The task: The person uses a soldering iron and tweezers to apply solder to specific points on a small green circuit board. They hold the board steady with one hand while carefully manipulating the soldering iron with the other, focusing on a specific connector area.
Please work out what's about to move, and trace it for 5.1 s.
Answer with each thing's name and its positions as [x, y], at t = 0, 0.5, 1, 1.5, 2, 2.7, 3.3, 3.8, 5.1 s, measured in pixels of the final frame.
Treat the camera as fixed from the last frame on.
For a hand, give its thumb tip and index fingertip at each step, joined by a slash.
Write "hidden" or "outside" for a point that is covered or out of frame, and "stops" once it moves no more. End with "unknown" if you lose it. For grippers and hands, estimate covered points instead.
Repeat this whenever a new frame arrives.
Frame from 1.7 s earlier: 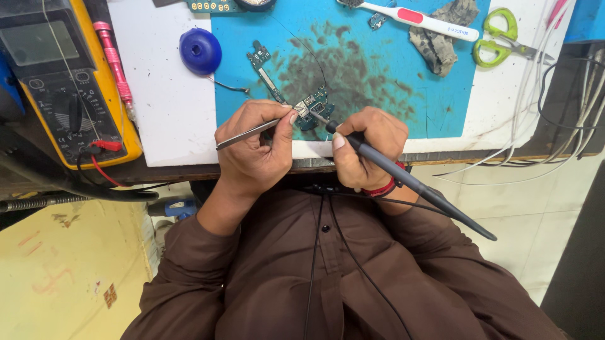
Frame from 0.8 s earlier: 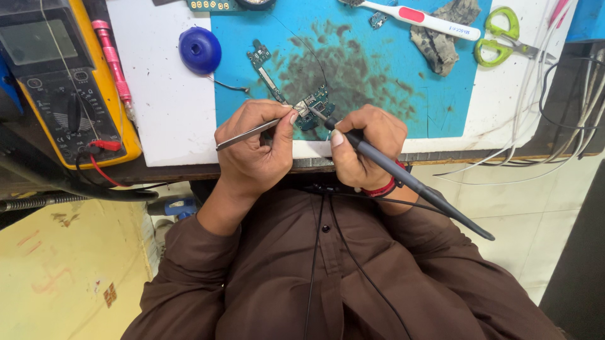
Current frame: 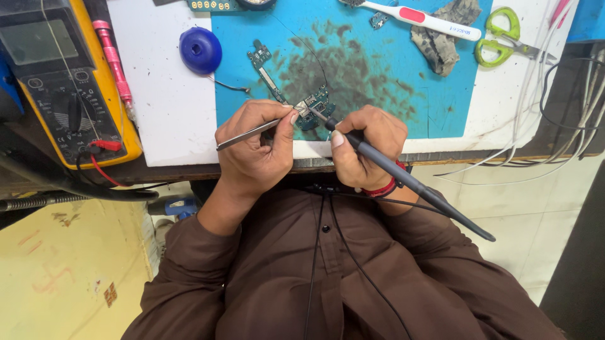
right hand: [337, 132]/[346, 129] [334, 130]/[345, 128] [336, 130]/[345, 128] [335, 131]/[344, 127] [334, 130]/[343, 128] [333, 131]/[342, 127] [334, 130]/[343, 126] [334, 131]/[343, 127] [335, 126]/[351, 117]

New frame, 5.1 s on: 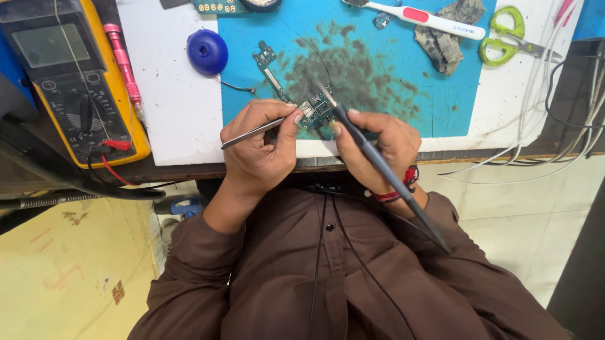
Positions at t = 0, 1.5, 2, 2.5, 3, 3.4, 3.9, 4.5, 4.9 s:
grey soldering iron: [373, 157] [372, 163] stops
right hand: [338, 123]/[354, 114] [332, 132]/[347, 128] [332, 132]/[347, 128] [332, 135]/[342, 129] stops

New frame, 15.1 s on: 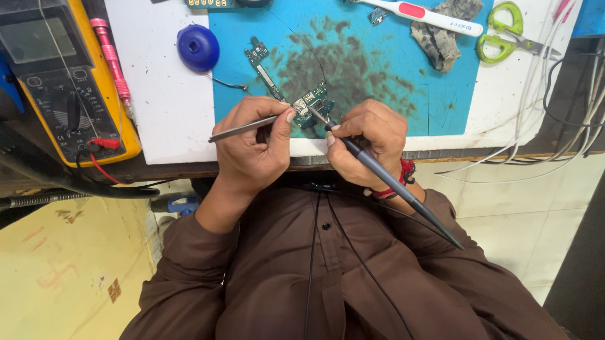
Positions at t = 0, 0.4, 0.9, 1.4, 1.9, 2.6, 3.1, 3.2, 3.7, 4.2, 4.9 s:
grey soldering iron: [371, 162] [371, 162] [368, 161] [370, 162] [376, 148] [346, 125] [335, 112] [335, 113] [377, 156] [369, 157] [366, 158]
metal tweezers: [254, 125] [254, 127] [255, 127] [257, 128] [249, 123] [233, 123] [235, 131] [236, 131] [252, 128] [262, 125] [261, 126]
small green circuit board: [306, 102] [306, 102] [306, 102] [306, 102] [306, 102] [315, 92] [309, 79] [311, 82] [303, 83] stops
left hand: [290, 109]/[283, 109] [290, 109]/[283, 109] [291, 109]/[285, 109] [291, 111]/[285, 110] [286, 108]/[278, 108] [270, 111]/[253, 102] [266, 116]/[247, 110] [267, 115]/[247, 109] [287, 107]/[276, 107] [292, 106]/[283, 105] [294, 107]/[285, 104]
right hand: [332, 135]/[342, 131] [332, 134]/[342, 131] [331, 134]/[340, 129] [331, 134]/[341, 129] [340, 120]/[353, 110] [327, 108]/[323, 70] [317, 93]/[320, 54] [311, 96]/[322, 54] [344, 119]/[352, 104] [333, 129]/[345, 125] [328, 128]/[340, 125]

